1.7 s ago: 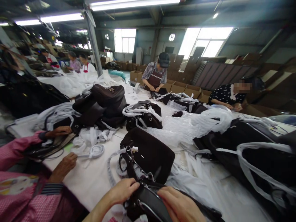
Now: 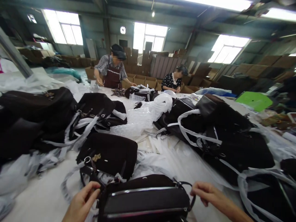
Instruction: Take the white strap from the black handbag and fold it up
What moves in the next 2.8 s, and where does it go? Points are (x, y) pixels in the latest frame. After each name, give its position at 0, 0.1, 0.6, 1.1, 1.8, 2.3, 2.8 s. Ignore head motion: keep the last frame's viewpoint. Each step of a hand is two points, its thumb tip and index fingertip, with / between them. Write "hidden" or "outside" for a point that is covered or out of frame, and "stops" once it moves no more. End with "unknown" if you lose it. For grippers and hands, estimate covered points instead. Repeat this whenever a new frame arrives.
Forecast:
black handbag with silver zippers: (144, 199) (144, 201) (144, 210) (144, 210) (148, 211) (139, 214) outside
white wrapped strap: (150, 168) (150, 168) (152, 167) (160, 162) (164, 130) (186, 193) (152, 183)
left hand: (100, 189)/(98, 191) (102, 182)/(101, 183) (112, 174)/(111, 180) (149, 177)/(149, 170) (176, 136)/(166, 140) outside (189, 195)/outside
right hand: (190, 189)/(193, 197) (188, 171)/(190, 180) (168, 175)/(169, 176) (186, 168)/(181, 166) outside (198, 187)/(192, 191) (210, 178)/(203, 171)

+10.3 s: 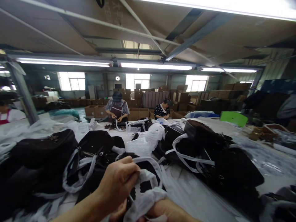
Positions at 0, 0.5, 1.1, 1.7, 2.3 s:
white wrapped strap: (146, 191) (156, 197) (145, 174) (139, 162) (137, 159)
left hand: (141, 176)/(136, 186) (146, 180)/(138, 194) (148, 156)/(140, 164) (142, 155)/(136, 161) (140, 155)/(136, 162)

